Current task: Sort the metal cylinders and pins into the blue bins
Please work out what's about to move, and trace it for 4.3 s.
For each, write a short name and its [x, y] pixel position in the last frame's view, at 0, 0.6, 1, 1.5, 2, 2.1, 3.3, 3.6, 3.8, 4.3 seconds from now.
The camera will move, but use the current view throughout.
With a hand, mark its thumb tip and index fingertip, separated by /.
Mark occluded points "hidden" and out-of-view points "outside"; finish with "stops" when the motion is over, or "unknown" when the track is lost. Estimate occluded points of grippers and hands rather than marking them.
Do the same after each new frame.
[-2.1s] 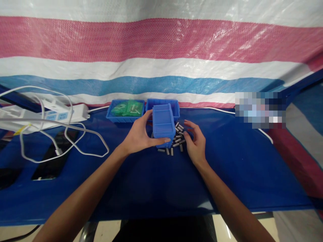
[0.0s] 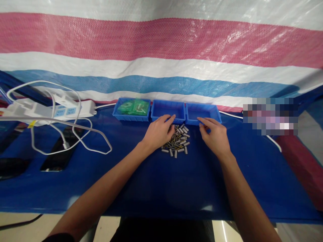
blue plastic bin: [132, 110] [132, 110] [132, 110] [131, 110] [128, 114] [133, 117] [173, 127] [160, 123] [140, 122] [118, 106]
bunch of green plastic packets: [133, 107] [133, 107] [133, 107] [133, 107] [133, 110] [137, 114] [175, 143] [172, 135] [169, 133] [167, 139]
left hand: [173, 126]/[176, 116] [147, 126]/[149, 128] [143, 130]/[145, 133] [141, 128]/[143, 131] [135, 129]/[144, 116] [135, 132]/[144, 115] [175, 142]/[170, 108] [165, 131]/[154, 104] [143, 120]/[134, 104] [114, 121]/[123, 110]
right hand: [201, 124]/[196, 118] [166, 122]/[159, 115] [147, 120]/[149, 121] [142, 120]/[143, 121] [144, 130]/[148, 132] [148, 137]/[152, 136] [185, 135]/[185, 124] [185, 138]/[182, 129] [149, 147]/[149, 137] [132, 119]/[134, 120]

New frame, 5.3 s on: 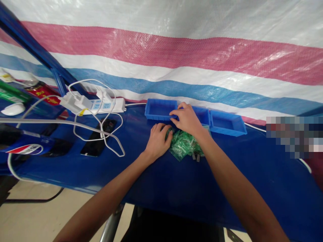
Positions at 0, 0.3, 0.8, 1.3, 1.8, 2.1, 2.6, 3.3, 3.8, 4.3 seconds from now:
small green packet of pins: hidden hidden hidden hidden hidden hidden hidden [218, 131] [204, 135] [191, 119]
left hand: [171, 132]/[173, 128] [175, 131]/[174, 123] [176, 122]/[174, 116] [177, 118]/[176, 111] [179, 124]/[178, 130] [181, 127]/[181, 131] [191, 139]/[196, 138] [197, 139]/[202, 135] [201, 138]/[198, 141] [189, 123]/[185, 129]
right hand: [171, 118]/[168, 116] [190, 116]/[186, 114] [208, 126]/[207, 121] [224, 127]/[220, 124] [216, 134]/[224, 147] [220, 133]/[228, 146] [217, 139]/[212, 132] [223, 134]/[223, 130] [210, 138]/[212, 136] [219, 134]/[219, 132]

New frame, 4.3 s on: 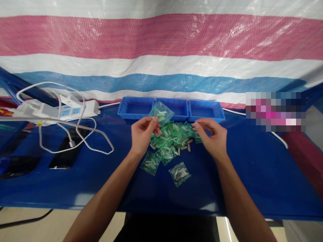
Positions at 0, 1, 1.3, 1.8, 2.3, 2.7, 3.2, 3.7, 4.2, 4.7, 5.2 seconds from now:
small green packet of pins: [161, 113] [141, 110] [141, 110] [141, 110] hidden hidden hidden hidden hidden hidden hidden
small green packet of pins: [197, 134] [207, 126] [191, 129] [172, 127] [141, 111] [134, 111] [134, 111] [134, 111] [134, 111] [134, 111] hidden
small green packet of pins: hidden hidden hidden hidden hidden hidden [186, 131] [190, 125] [179, 133] [150, 109] [136, 112]
left hand: [159, 118]/[158, 125] [163, 124]/[166, 127] [169, 130]/[170, 130] [167, 128]/[162, 139] [141, 110]/[147, 118] [153, 117]/[158, 121] [161, 123]/[165, 127] [165, 127]/[168, 126] [171, 131]/[169, 140] [147, 113]/[149, 120] [162, 126]/[163, 120]
right hand: [194, 125]/[195, 123] [206, 130]/[200, 122] [192, 132]/[195, 126] [186, 130]/[183, 130] [193, 127]/[191, 126] [192, 139]/[183, 126] [192, 132]/[184, 127] [192, 127]/[192, 122] [180, 133]/[183, 130] [189, 125]/[186, 128] [191, 124]/[188, 127]

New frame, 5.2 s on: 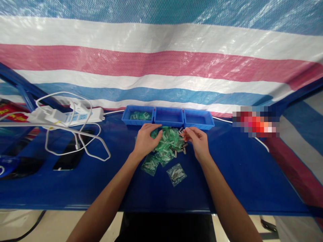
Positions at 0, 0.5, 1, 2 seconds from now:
small green packet of pins: hidden [171, 133] [174, 131] [151, 113]
left hand: [161, 130]/[162, 125] [162, 131]/[165, 129] [168, 130]/[167, 127] [155, 119]/[157, 123]
right hand: [185, 128]/[184, 131] [184, 129]/[182, 132] [179, 135]/[181, 125] [183, 130]/[180, 132]

